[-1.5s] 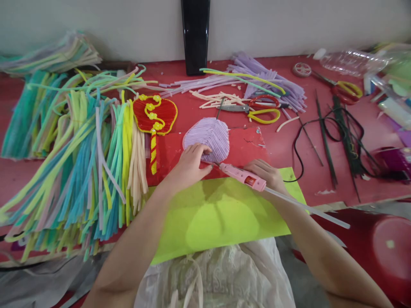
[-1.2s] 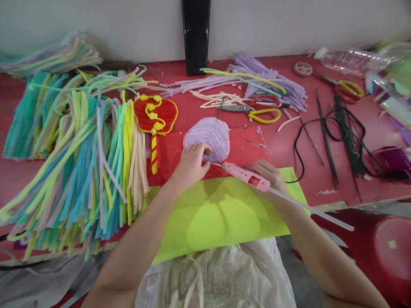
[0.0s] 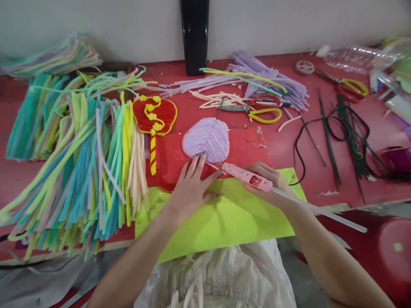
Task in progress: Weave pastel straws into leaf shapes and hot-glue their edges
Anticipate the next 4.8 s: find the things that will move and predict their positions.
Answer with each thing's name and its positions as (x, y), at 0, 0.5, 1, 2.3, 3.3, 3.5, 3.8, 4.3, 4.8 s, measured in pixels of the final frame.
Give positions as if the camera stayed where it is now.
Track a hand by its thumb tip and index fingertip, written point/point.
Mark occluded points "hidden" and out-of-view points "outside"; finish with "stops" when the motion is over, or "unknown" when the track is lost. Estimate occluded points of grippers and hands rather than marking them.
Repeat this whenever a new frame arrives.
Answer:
right hand: (245, 181)/(245, 176) (242, 178)/(241, 179) (242, 177)/(241, 179) (243, 178)/(244, 181) (246, 180)/(245, 182) (248, 178)/(247, 182) (249, 178)/(248, 182) (249, 180)/(250, 183) (250, 180)/(252, 183)

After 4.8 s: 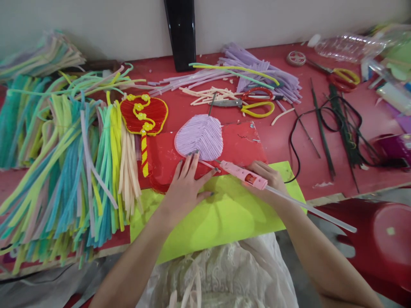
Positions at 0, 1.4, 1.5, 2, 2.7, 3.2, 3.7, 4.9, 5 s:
pink hot glue gun: (247, 177) (250, 174) (250, 174) (253, 173) (254, 169) (254, 167) (254, 165) (294, 126) (296, 125)
right hand: (244, 177)/(246, 180) (247, 174)/(252, 179) (247, 174)/(253, 180) (248, 174)/(257, 180) (249, 172)/(261, 178) (251, 172)/(262, 176) (250, 170)/(263, 175) (298, 134)/(301, 118) (297, 131)/(299, 115)

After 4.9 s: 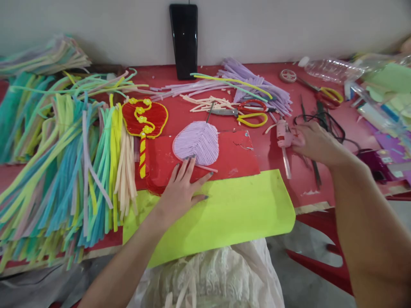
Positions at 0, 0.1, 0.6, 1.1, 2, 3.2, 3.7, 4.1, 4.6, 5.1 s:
left hand: (205, 194)/(213, 172) (204, 194)/(212, 172) (204, 158)/(207, 159) (204, 159)/(208, 160) (208, 160)/(211, 159) (210, 160)/(214, 158) stops
right hand: (288, 145)/(291, 131) (287, 142)/(289, 128) (220, 170)/(222, 169) (215, 168)/(213, 163) (219, 164)/(218, 165) (219, 162)/(217, 165) (219, 161)/(218, 163) (218, 162)/(219, 163) (219, 163)/(219, 163) (219, 170)/(217, 166)

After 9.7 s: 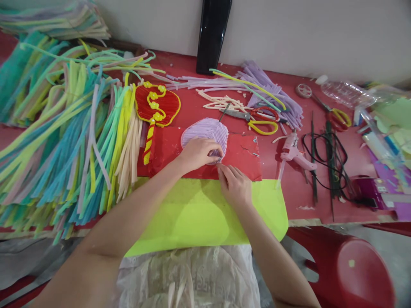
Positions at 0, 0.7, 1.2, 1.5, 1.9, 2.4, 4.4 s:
left hand: (219, 159)/(221, 156) (218, 158)/(220, 156) (219, 159)/(220, 156) (218, 159)/(220, 156) (219, 159)/(220, 156) (219, 158)/(220, 156) (212, 143)/(223, 146)
right hand: (220, 171)/(216, 168) (214, 175)/(210, 170) (225, 171)/(218, 167) stops

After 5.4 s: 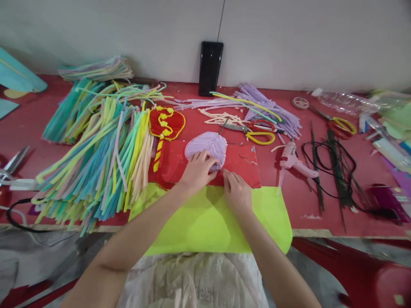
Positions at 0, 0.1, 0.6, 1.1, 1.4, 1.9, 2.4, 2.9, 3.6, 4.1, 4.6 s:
left hand: (214, 171)/(217, 165) (214, 171)/(217, 165) (214, 170)/(216, 164) (213, 171)/(216, 163) (210, 171)/(213, 164) (198, 168)/(200, 158) (189, 163)/(190, 154) (189, 162)/(191, 159) (191, 161)/(194, 161) stops
right hand: (225, 177)/(221, 172) (225, 177)/(221, 172) (236, 137)/(229, 135) (220, 132)/(218, 134) (229, 133)/(227, 136) (237, 143)/(235, 146) (237, 152)/(234, 154) (232, 154)/(228, 152) (210, 163)/(200, 162) stops

